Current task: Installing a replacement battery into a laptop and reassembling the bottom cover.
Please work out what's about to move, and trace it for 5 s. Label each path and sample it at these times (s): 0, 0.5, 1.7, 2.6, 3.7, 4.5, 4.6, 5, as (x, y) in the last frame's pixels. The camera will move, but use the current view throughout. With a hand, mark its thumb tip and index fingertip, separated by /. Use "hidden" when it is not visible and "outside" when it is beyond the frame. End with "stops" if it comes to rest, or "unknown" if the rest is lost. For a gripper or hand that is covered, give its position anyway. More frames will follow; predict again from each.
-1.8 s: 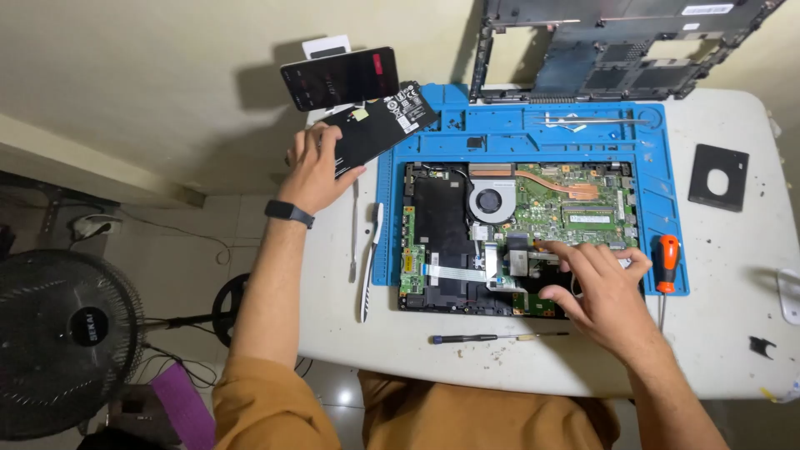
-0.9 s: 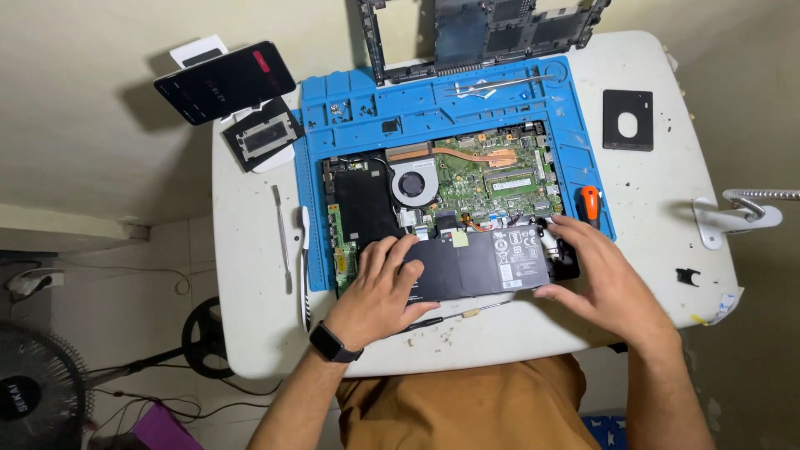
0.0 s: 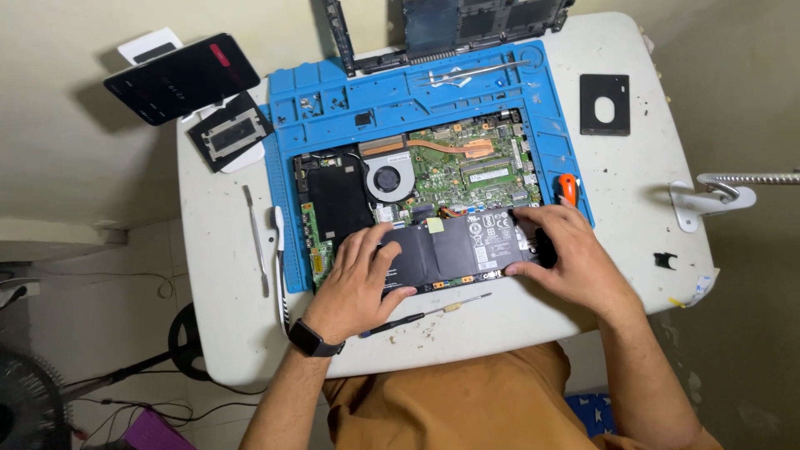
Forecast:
left hand: (411, 288)/(398, 252) (408, 288)/(396, 255) (365, 273)/(362, 236) (420, 245)/(420, 221) (452, 209)/(449, 210) (411, 226)/(407, 217) (407, 232)/(404, 224) (413, 290)/(412, 283)
right hand: (508, 273)/(516, 212) (513, 247)/(514, 197) (505, 253)/(500, 207) (490, 235)/(489, 205) (472, 211)/(470, 203) (467, 205)/(466, 203) (465, 205)/(466, 202) (470, 210)/(464, 208)

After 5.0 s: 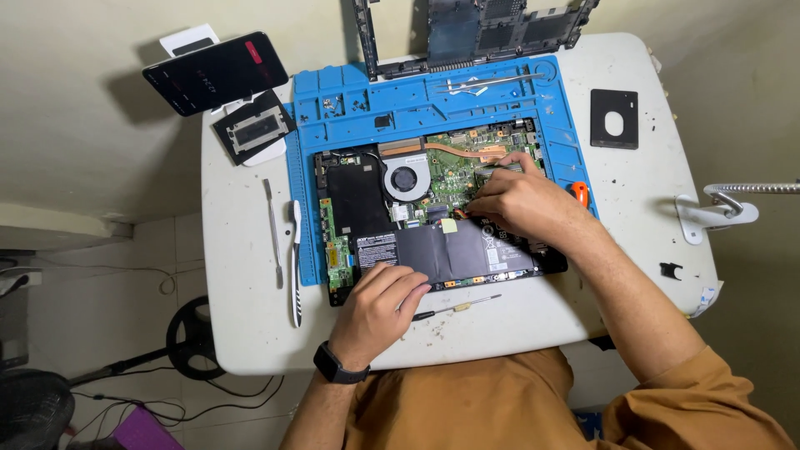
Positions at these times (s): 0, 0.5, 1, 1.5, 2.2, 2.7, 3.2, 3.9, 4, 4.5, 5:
black precision screwdriver with blue cap: (434, 312) (434, 312) (434, 312) (434, 314) (341, 310) (300, 324) (275, 310) (337, 314) (338, 316) (283, 266) (289, 222)
left hand: (426, 285)/(425, 279) (431, 288)/(430, 284) (427, 293)/(426, 285) (416, 328)/(410, 313) (318, 332)/(312, 323) (265, 344)/(260, 344) (234, 336)/(228, 330) (298, 339)/(287, 336) (304, 342)/(291, 342) (265, 264)/(259, 266) (294, 215)/(281, 211)
right hand: (482, 213)/(475, 211) (480, 212)/(474, 211) (473, 213)/(472, 211) (475, 215)/(468, 205) (371, 136)/(364, 133) (318, 132)/(318, 135) (390, 205)/(386, 205) (430, 269)/(428, 266) (431, 268)/(426, 264) (383, 254)/(346, 232) (367, 244)/(334, 233)

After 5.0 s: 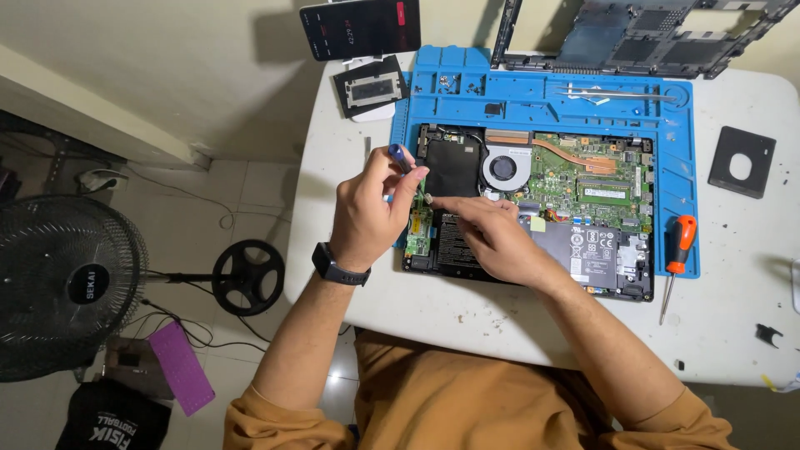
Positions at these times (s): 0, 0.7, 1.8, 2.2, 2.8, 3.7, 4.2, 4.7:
black precision screwdriver with blue cap: (410, 177) (425, 179) (444, 181) (441, 178) (434, 178) (444, 185) (388, 211) (360, 219)
left hand: (421, 171)/(407, 165) (435, 176)/(430, 160) (454, 182)/(451, 179) (446, 176)/(449, 175) (441, 179)/(436, 177) (446, 187)/(452, 177) (359, 207)/(323, 185) (319, 215)/(279, 202)
right hand: (462, 222)/(433, 203) (456, 209)/(440, 181) (436, 198)/(445, 158) (438, 195)/(459, 152) (435, 199)/(445, 154) (437, 192)/(481, 195) (450, 263)/(461, 216) (447, 270)/(460, 228)

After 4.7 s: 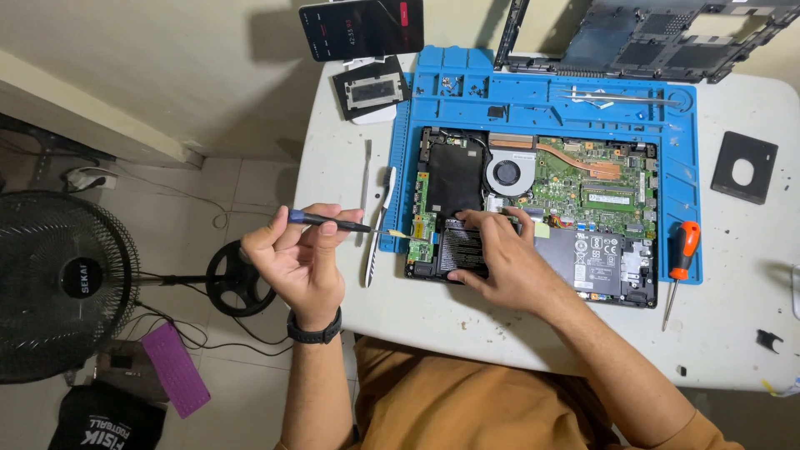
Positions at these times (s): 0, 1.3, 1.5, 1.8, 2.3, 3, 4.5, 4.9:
black precision screwdriver with blue cap: (369, 229) (341, 250) (341, 244) (378, 244) (433, 265) (621, 213) (706, 217) (723, 218)
left hand: (326, 225)/(285, 212) (288, 244)/(252, 241) (286, 242)/(254, 244) (322, 240)/(288, 242) (380, 258)/(337, 253) (653, 216)/(632, 183) (724, 224)/(776, 206) (754, 225)/(768, 212)
right hand: (454, 276)/(467, 234) (442, 106)/(445, 115) (448, 133)/(451, 136) (505, 242)/(532, 221) (531, 280)/(570, 263) (626, 238)/(669, 228) (669, 232)/(703, 211) (672, 226)/(722, 206)

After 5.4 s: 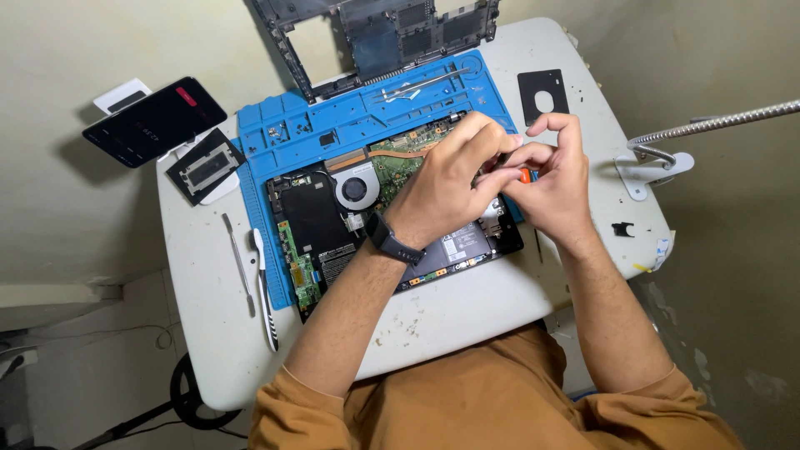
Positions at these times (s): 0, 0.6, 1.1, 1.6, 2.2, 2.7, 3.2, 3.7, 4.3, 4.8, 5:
black precision screwdriver with blue cap: (506, 160) (503, 159) (502, 162) (501, 161) (481, 163) (402, 318) stops
left hand: (519, 168)/(511, 149) (501, 153)/(503, 149) (505, 156)/(503, 155) (510, 158)/(496, 163) (487, 156)/(483, 147) (372, 329)/(366, 323) (325, 255)/(335, 248) (326, 220)/(339, 223) (340, 210)/(347, 218) (327, 209)/(350, 219) (320, 210)/(342, 212)
right hand: (488, 167)/(533, 131) (493, 169)/(524, 129) (488, 179)/(513, 122) (493, 168)/(521, 150) (470, 188)/(505, 141) (452, 312)/(430, 301) (435, 318)/(429, 301) (431, 318)/(428, 303) (427, 323)/(422, 310) (423, 305)/(422, 293) (419, 299)/(417, 285)

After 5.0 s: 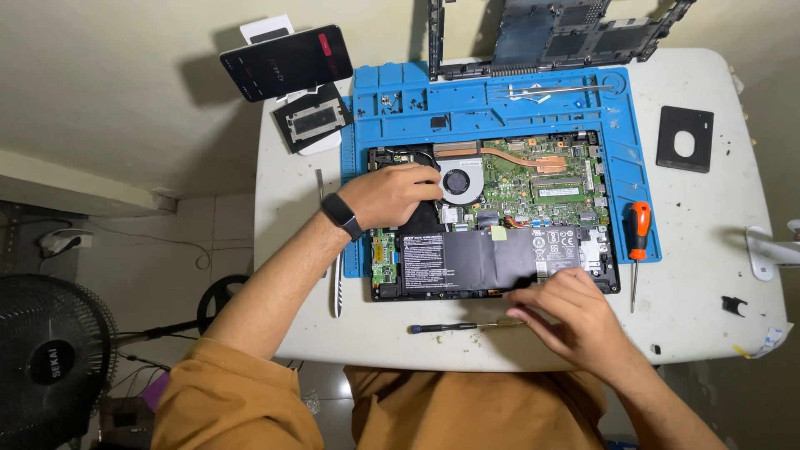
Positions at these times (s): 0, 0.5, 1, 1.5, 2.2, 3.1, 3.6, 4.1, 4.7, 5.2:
left hand: (415, 190)/(436, 199) (421, 194)/(437, 204) (417, 200)/(422, 210) (419, 204)/(438, 204) (430, 199)/(438, 205) (439, 207)/(436, 208) stops
right hand: (509, 313)/(512, 300) (461, 213)/(458, 194) (444, 209)/(453, 169) (453, 213)/(472, 181) (487, 236)/(497, 225) (455, 263)/(453, 214) (454, 269)/(452, 216) (458, 271)/(454, 213) (460, 268)/(457, 213) (461, 265)/(456, 212)

